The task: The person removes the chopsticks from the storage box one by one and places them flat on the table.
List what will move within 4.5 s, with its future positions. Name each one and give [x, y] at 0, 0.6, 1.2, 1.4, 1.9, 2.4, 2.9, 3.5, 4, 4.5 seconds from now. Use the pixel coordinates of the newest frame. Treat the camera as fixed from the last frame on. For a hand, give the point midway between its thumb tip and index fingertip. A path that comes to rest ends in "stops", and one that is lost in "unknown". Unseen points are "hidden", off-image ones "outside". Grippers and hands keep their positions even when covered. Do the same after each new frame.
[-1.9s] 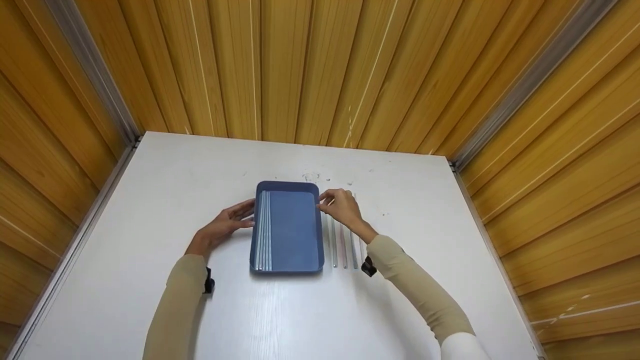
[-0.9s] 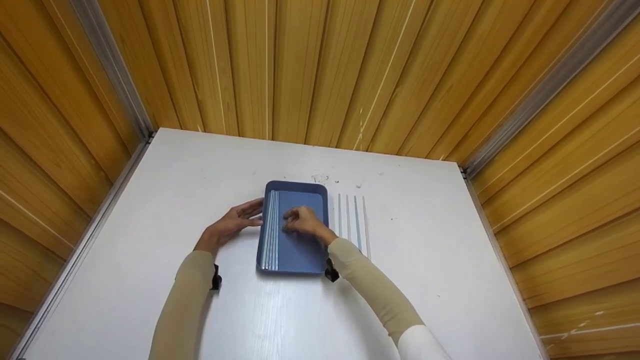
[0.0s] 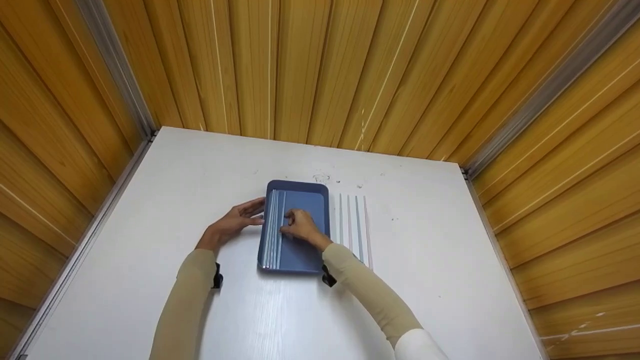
light blue chopstick: [282, 230] [297, 232] [301, 229] [301, 229] [306, 222] [312, 221] [331, 219] [361, 224] [378, 228] [377, 233]
right hand: [288, 226] [298, 230] [302, 228] [303, 226] [308, 220] [314, 218] [332, 216] [363, 218] [380, 224] [381, 228]

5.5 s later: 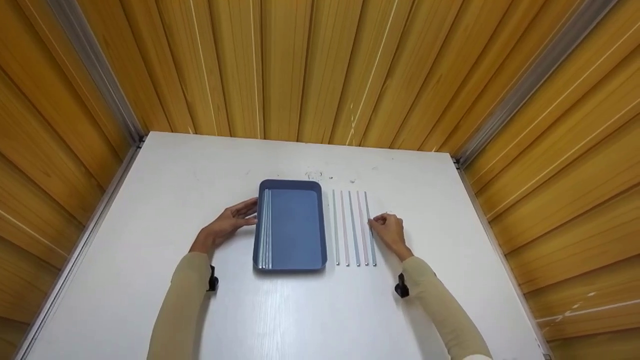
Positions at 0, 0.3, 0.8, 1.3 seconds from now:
right hand: [376, 224] [379, 217] [366, 201] [336, 195]

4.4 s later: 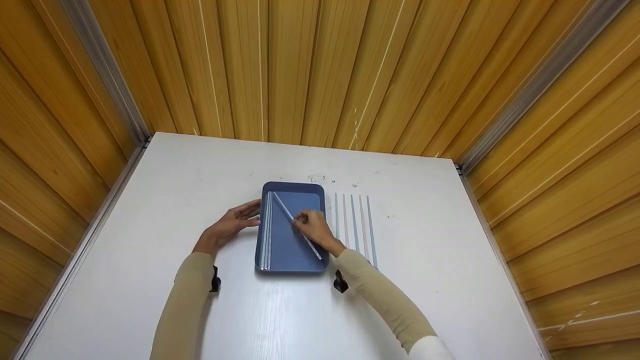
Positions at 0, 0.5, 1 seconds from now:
light blue chopstick: [297, 226] [305, 223] [317, 218]
right hand: [299, 223] [305, 220] [318, 215]

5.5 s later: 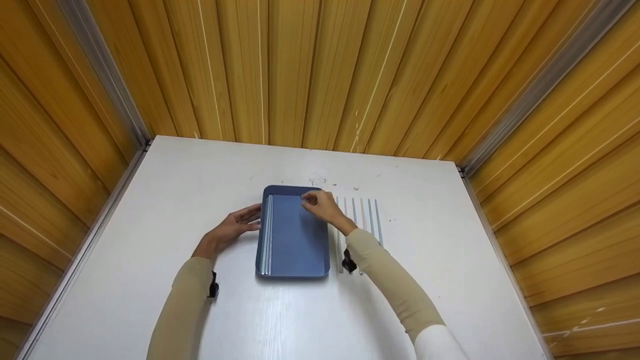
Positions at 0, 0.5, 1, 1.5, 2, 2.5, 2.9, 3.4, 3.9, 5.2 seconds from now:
pale purple chopstick: [271, 235] [271, 235] [271, 235] [281, 236] [295, 236] [296, 232] [301, 231] [310, 228] [323, 224] [364, 237]
right hand: [307, 204] [282, 228] [279, 229] [285, 235] [295, 233] [298, 230] [303, 229] [312, 225] [324, 221] [368, 230]

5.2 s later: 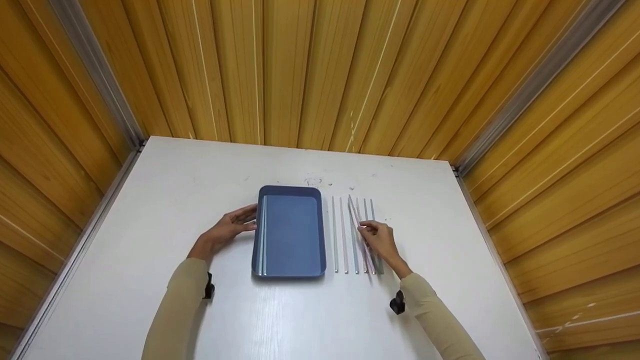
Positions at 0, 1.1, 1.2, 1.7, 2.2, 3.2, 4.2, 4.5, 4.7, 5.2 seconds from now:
pale purple chopstick: [360, 236] [383, 237] stops
pale green chopstick: [265, 235] [265, 235] [265, 235] [265, 235] [265, 235] [265, 235] [267, 235] [277, 235] [281, 235] [289, 234]
right hand: [364, 230] [387, 232] [388, 232] [389, 232] [392, 227] [305, 205] [273, 225] [279, 230] [282, 232] [288, 227]

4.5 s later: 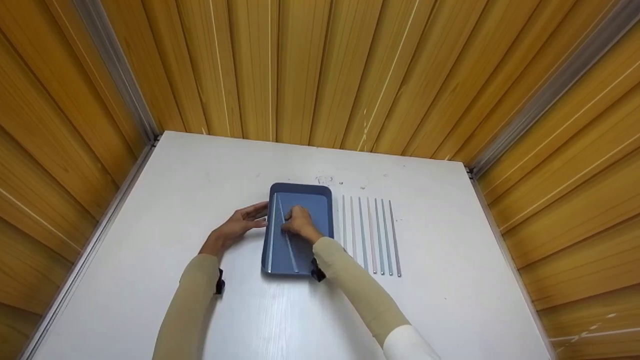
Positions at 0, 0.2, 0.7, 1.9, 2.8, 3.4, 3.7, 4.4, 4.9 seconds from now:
pale green chopstick: [287, 233] [291, 233] [299, 232] [317, 224] [333, 222] [344, 220] [354, 226] [387, 226] [404, 232]
right hand: [289, 227] [292, 230] [298, 226] [315, 219] [331, 215] [343, 216] [353, 218] [387, 220] [405, 225]

